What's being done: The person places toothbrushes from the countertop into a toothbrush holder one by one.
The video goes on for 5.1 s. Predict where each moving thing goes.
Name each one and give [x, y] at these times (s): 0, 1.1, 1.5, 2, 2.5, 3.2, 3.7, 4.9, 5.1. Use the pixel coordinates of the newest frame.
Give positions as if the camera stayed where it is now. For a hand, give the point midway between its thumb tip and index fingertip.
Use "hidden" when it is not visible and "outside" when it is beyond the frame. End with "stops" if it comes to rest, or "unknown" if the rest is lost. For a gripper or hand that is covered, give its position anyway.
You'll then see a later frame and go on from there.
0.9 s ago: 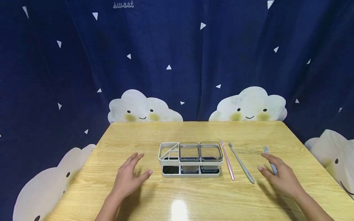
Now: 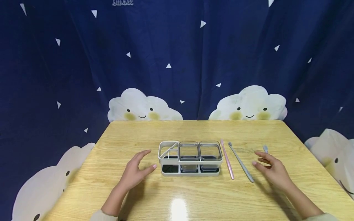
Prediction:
left hand: [155, 158] [163, 151] stops
right hand: [255, 157] [251, 153] [249, 151] [248, 149] [247, 148] [241, 147] [239, 148] [237, 152] [237, 152]

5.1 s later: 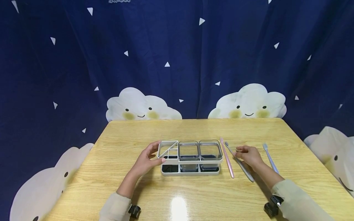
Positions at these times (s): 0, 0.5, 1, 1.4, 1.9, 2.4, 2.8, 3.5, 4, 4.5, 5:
gray toothbrush: [239, 161] [239, 162] [240, 163] [239, 162] [239, 162] [239, 162] [240, 162] [243, 161] [241, 159] [240, 156] [241, 150]
right hand: [237, 151] [239, 153] [237, 154] [237, 153] [238, 155] [238, 155] [239, 153] [242, 150] [241, 149] [240, 145] [239, 141]

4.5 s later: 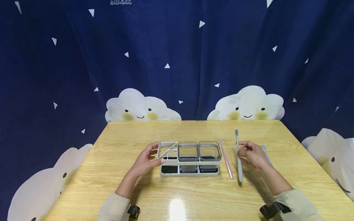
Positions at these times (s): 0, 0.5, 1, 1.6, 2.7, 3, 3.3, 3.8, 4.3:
gray toothbrush: [239, 157] [240, 151] [238, 147] [235, 143] [219, 134] [211, 132] [205, 130] [197, 129] [189, 132]
right hand: [239, 146] [238, 143] [237, 138] [234, 135] [220, 127] [213, 125] [207, 125] [200, 125] [192, 127]

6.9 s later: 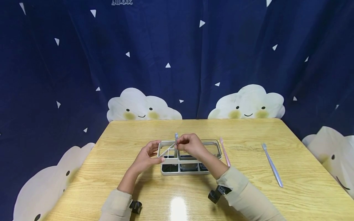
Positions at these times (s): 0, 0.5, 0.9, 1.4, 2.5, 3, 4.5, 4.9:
right hand: [177, 146] [185, 141] [196, 140] [209, 139] [227, 139] [230, 139] [227, 143] [227, 144]

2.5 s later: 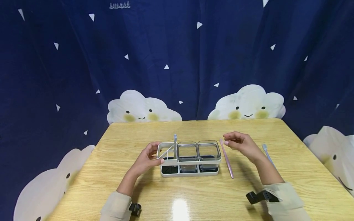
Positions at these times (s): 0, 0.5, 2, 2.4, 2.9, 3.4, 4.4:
right hand: [226, 140] [229, 140] [227, 144] [227, 145] [225, 147] [225, 149] [225, 152]

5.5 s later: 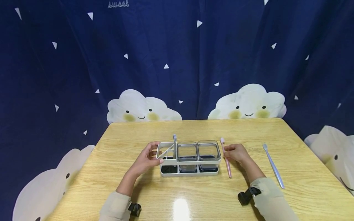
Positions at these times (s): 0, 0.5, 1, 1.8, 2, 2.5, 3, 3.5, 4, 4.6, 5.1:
pink toothbrush: [226, 158] [227, 156] [228, 153] [230, 149] [230, 149] [230, 148] [229, 147] [229, 144] [229, 140] [227, 134] [218, 133]
right hand: [225, 152] [227, 148] [228, 145] [231, 143] [231, 142] [230, 141] [228, 139] [229, 138] [230, 134] [228, 129] [220, 129]

